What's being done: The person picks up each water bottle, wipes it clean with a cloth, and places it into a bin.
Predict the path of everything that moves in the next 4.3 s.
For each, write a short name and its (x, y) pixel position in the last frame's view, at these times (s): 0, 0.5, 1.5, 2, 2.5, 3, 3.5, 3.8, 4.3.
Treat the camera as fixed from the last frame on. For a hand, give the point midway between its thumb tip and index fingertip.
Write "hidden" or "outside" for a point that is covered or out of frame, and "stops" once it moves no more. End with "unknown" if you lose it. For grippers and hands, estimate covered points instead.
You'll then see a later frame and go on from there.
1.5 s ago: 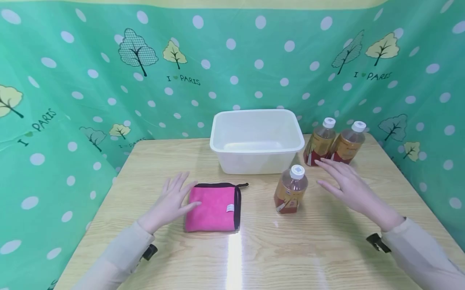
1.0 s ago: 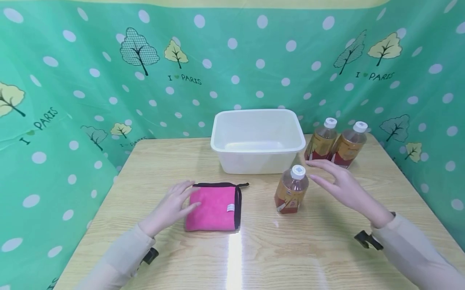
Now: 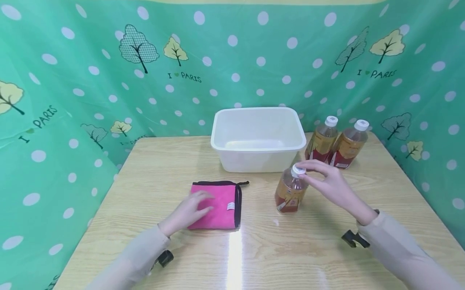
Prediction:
pink cloth with black trim: (214, 206) (214, 206) (215, 206) (217, 208) (217, 208) (225, 206) (238, 200) (248, 199) (261, 197)
left hand: (211, 205) (215, 204) (218, 208) (217, 209) (217, 208) (223, 202) (233, 194) (242, 193) (254, 189)

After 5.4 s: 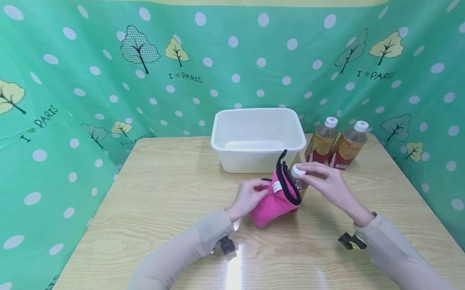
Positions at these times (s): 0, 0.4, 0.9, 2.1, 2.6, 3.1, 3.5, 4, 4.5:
left hand: (269, 189) (272, 191) (269, 199) (273, 190) (272, 193) (269, 199) (270, 199) (274, 192) (274, 192)

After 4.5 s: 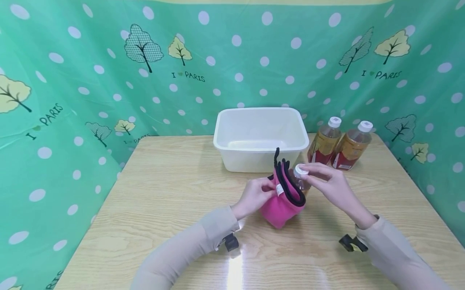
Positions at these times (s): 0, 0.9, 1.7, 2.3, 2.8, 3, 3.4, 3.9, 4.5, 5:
pink cloth with black trim: (281, 199) (276, 205) (265, 202) (257, 200) (255, 200) (255, 200) (256, 199) (265, 197) (274, 199) (272, 202)
left hand: (276, 192) (272, 198) (258, 196) (250, 194) (247, 194) (247, 193) (248, 193) (257, 191) (267, 192) (265, 194)

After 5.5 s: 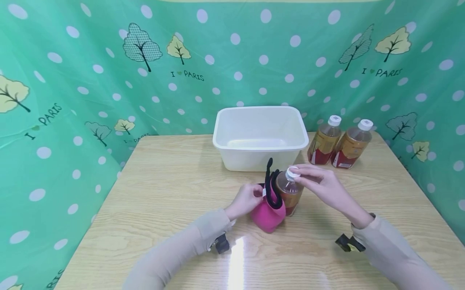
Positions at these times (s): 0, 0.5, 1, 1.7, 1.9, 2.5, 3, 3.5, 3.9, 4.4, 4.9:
pink cloth with black trim: (268, 205) (269, 204) (274, 198) (272, 203) (269, 205) (268, 208) (274, 198) (273, 199) (271, 202) (267, 207) (266, 206)

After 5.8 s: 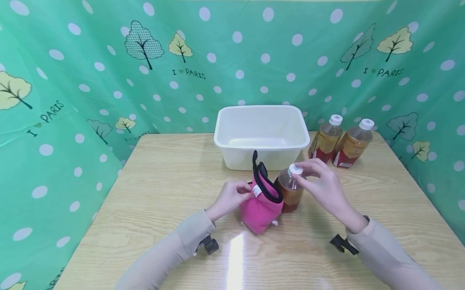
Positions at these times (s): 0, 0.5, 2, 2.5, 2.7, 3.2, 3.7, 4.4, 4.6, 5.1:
pink cloth with black trim: (261, 202) (259, 201) (269, 199) (270, 202) (268, 205) (267, 205) (269, 205) (271, 202) (269, 205) (265, 209)
left hand: (252, 195) (251, 193) (261, 191) (265, 194) (264, 196) (267, 198) (267, 194) (268, 190) (267, 194) (265, 199)

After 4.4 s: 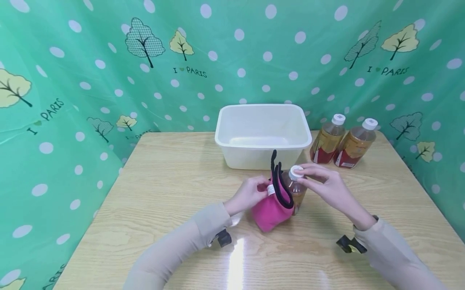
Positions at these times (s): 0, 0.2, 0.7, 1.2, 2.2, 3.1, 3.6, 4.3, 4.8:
pink cloth with black trim: (272, 202) (270, 205) (266, 209) (271, 203) (269, 206) (266, 207) (261, 205) stops
left hand: (269, 190) (268, 194) (266, 199) (268, 191) (268, 196) (263, 197) (255, 196) (252, 195) (251, 194)

